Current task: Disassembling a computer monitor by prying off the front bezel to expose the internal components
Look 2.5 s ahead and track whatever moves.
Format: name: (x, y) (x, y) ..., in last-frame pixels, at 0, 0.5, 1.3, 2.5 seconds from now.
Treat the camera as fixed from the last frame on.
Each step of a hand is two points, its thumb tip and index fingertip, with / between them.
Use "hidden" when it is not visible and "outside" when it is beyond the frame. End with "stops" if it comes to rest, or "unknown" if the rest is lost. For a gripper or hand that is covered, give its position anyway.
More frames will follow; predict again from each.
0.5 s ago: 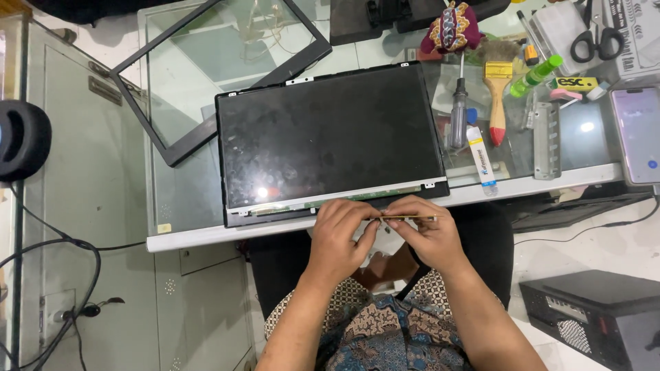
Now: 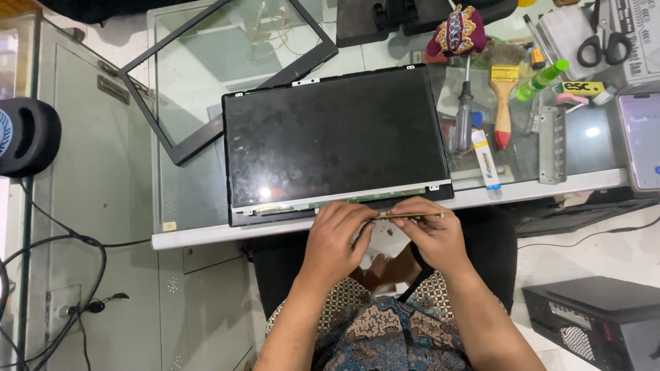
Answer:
narrow green circuit board: (410, 215) (410, 217) (405, 233) (443, 213)
left hand: (370, 222)/(378, 213) (372, 220)/(377, 212) (362, 227)/(361, 220) (295, 234)/(301, 226)
right hand: (392, 220)/(393, 215) (395, 221)/(394, 212) (407, 240)/(402, 224) (458, 206)/(443, 209)

